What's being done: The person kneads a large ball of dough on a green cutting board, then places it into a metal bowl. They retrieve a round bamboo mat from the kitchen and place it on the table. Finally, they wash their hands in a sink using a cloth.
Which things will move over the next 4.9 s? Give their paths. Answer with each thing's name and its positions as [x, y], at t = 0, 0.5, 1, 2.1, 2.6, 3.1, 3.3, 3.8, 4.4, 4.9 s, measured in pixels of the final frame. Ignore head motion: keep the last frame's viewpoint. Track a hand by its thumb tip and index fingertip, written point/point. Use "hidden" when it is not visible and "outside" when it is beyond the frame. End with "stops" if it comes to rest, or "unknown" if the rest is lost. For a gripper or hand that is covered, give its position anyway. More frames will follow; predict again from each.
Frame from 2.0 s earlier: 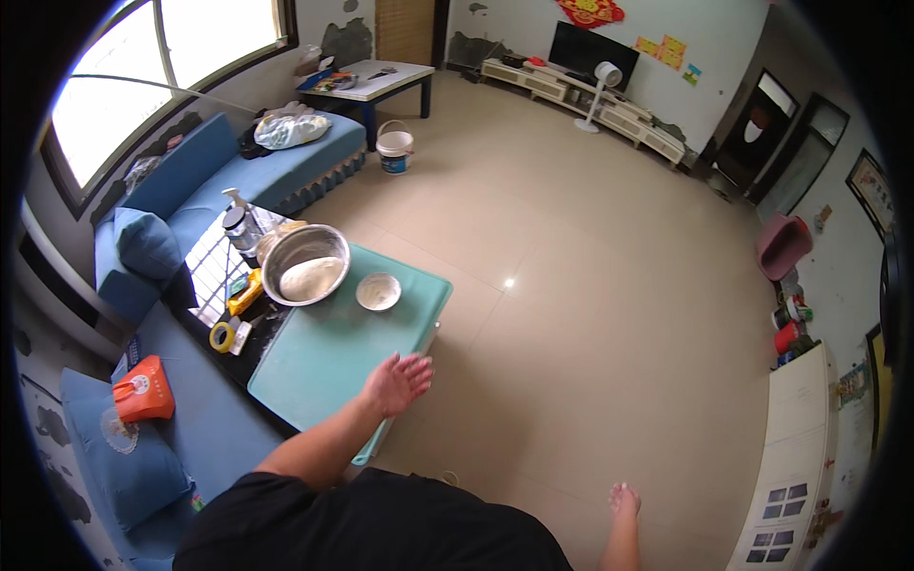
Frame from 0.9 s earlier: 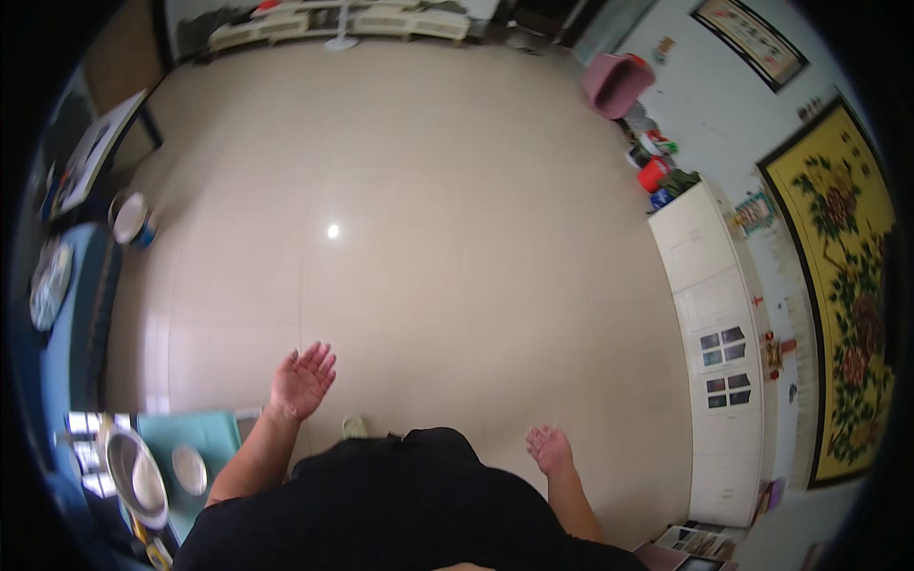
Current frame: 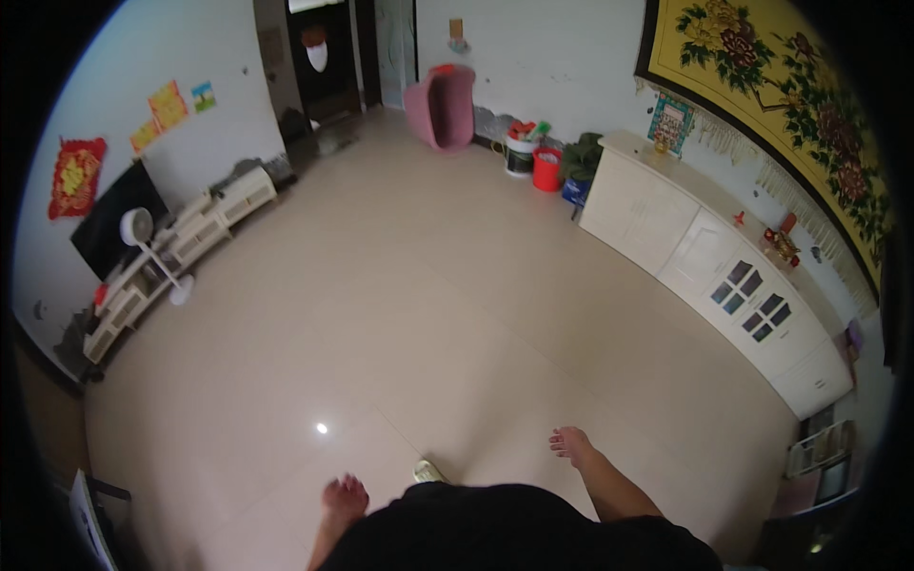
left hand: [338, 478]/[349, 475] [350, 280]/[359, 275] [326, 250]/[332, 247] [369, 126]/[371, 125] [351, 110]/[352, 109] [347, 103]/[349, 101] [345, 103]/[347, 102] [344, 86]/[345, 85] [346, 83]/[348, 82] [331, 79]/[332, 79]
right hand: [560, 431]/[556, 435] [550, 393]/[550, 400] [454, 208]/[456, 212] [456, 147]/[458, 149] [432, 131]/[435, 132] [418, 129]/[419, 130] [397, 100]/[399, 101] [407, 104]/[408, 105] [385, 82]/[387, 84] [375, 80]/[376, 82]

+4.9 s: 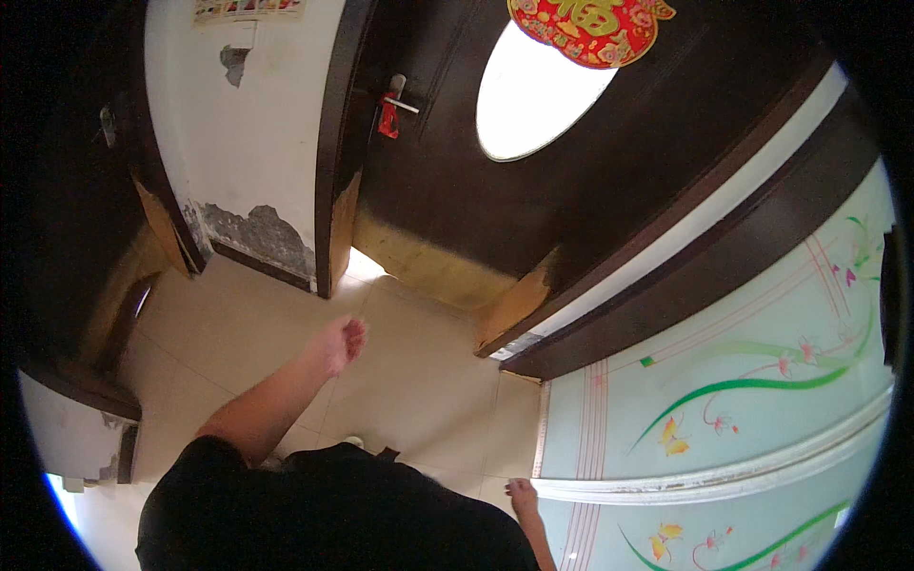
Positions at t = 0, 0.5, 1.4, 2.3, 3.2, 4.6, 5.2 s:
round bamboo mat: hidden hidden hidden hidden hidden [624, 146] [613, 116]
dark wooden door with oval window: [493, 166] [493, 166] [502, 125] [539, 141] [540, 138] [564, 63] [564, 63]
left hand: [350, 320]/[359, 327] [410, 124]/[411, 129] [432, 120]/[426, 125] [478, 133]/[474, 142] [490, 118]/[488, 124] [592, 157]/[598, 172] [600, 125]/[604, 132]
right hand: [510, 483]/[508, 485] [538, 335]/[535, 339] [514, 192]/[508, 193] [507, 137]/[506, 138] [536, 143]/[532, 147] [497, 107]/[498, 107] [499, 114]/[499, 114]

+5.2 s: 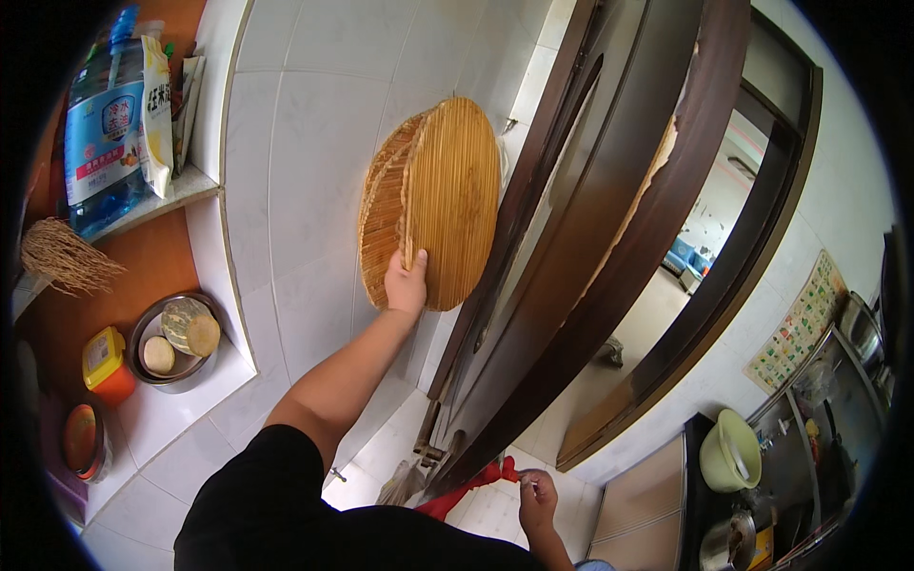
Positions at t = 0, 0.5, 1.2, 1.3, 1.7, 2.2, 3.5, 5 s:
round bamboo mat: [451, 204] [417, 195] [277, 539] [284, 548] [399, 529] [519, 415] [586, 287] [622, 253]
dark wooden door with oval window: [593, 271] [593, 271] [465, 331] [420, 321] [422, 333] [422, 333] [422, 333] hidden
left hand: [423, 252]/[417, 247] [351, 283]/[343, 270] [277, 541]/[275, 535] [284, 548]/[283, 542] [381, 536]/[382, 531] [483, 429]/[473, 419] [541, 277]/[540, 284] [588, 234]/[590, 236]
right hand: [525, 479]/[523, 479] [484, 481]/[498, 452] [425, 470]/[438, 435] [432, 472]/[438, 435] [533, 473]/[539, 453] [580, 465]/[580, 458] [609, 303]/[606, 308] [630, 261]/[628, 261]

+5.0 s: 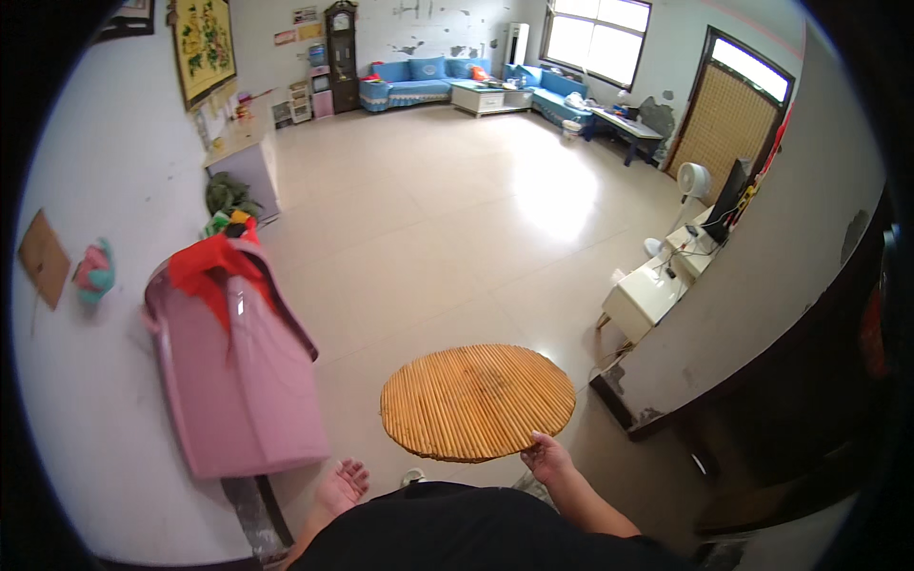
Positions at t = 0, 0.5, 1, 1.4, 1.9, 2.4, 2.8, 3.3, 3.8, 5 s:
round bamboo mat: [477, 401] [515, 257] [488, 162] [506, 133] [515, 112] [514, 92] [518, 86] [510, 74] [516, 67] [497, 66]
left hand: [336, 464]/[349, 464] [408, 262]/[420, 264] [393, 198]/[404, 196] [446, 129]/[455, 129] [460, 119]/[466, 121] [471, 98]/[475, 100] [486, 95]/[488, 98] [491, 85]/[495, 87] [503, 74]/[503, 76] [479, 61]/[480, 63]
right hand: [536, 433]/[529, 433] [547, 321]/[543, 319] [522, 202]/[520, 205] [530, 173]/[528, 176] [529, 139]/[528, 141] [532, 118]/[531, 119] [532, 108]/[531, 109] [525, 87]/[524, 89] [528, 84]/[528, 86] [506, 76]/[505, 77]

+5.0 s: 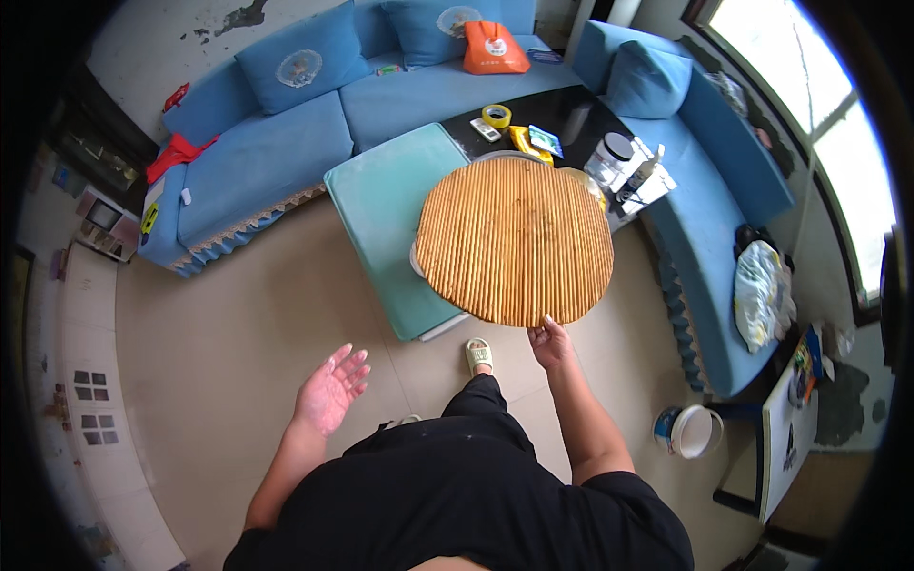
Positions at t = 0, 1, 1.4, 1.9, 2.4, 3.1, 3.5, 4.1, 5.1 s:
round bamboo mat: [516, 243] [496, 192] [496, 192] hidden hidden hidden hidden hidden hidden
left hand: [331, 359]/[350, 348] [330, 390]/[343, 374] outside outside outside outside outside unknown
right hand: [548, 314]/[545, 309] [466, 277]/[460, 289] [301, 352]/[301, 365] [246, 471]/[254, 471] outside outside outside outside unknown

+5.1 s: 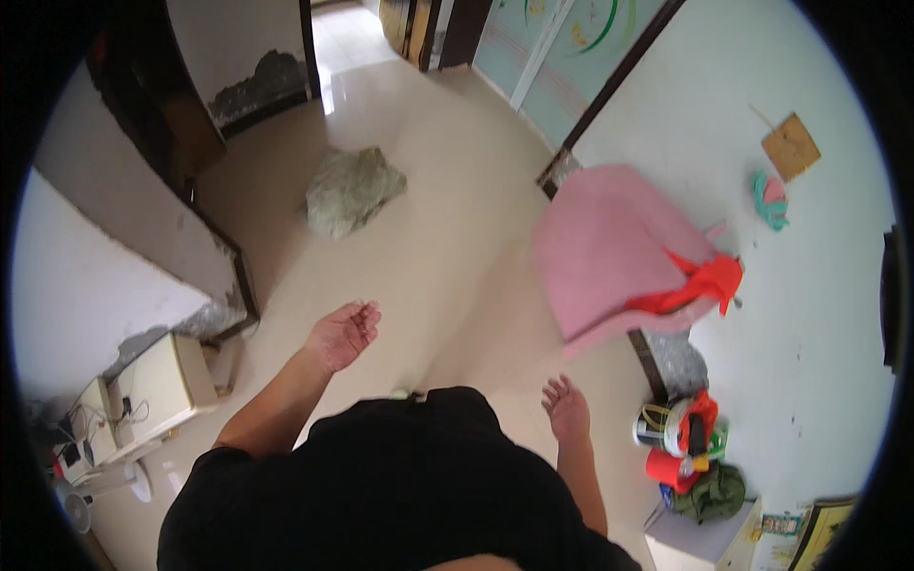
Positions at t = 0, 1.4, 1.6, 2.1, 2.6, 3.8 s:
left hand: [358, 308]/[367, 311] [396, 40]/[400, 39] [396, 26]/[400, 27] [365, 20]/[368, 18] outside outside
right hand: [573, 386]/[562, 378] [495, 65]/[489, 65] [480, 42]/[474, 42] [438, 13]/[433, 13] [415, 5]/[411, 6] outside

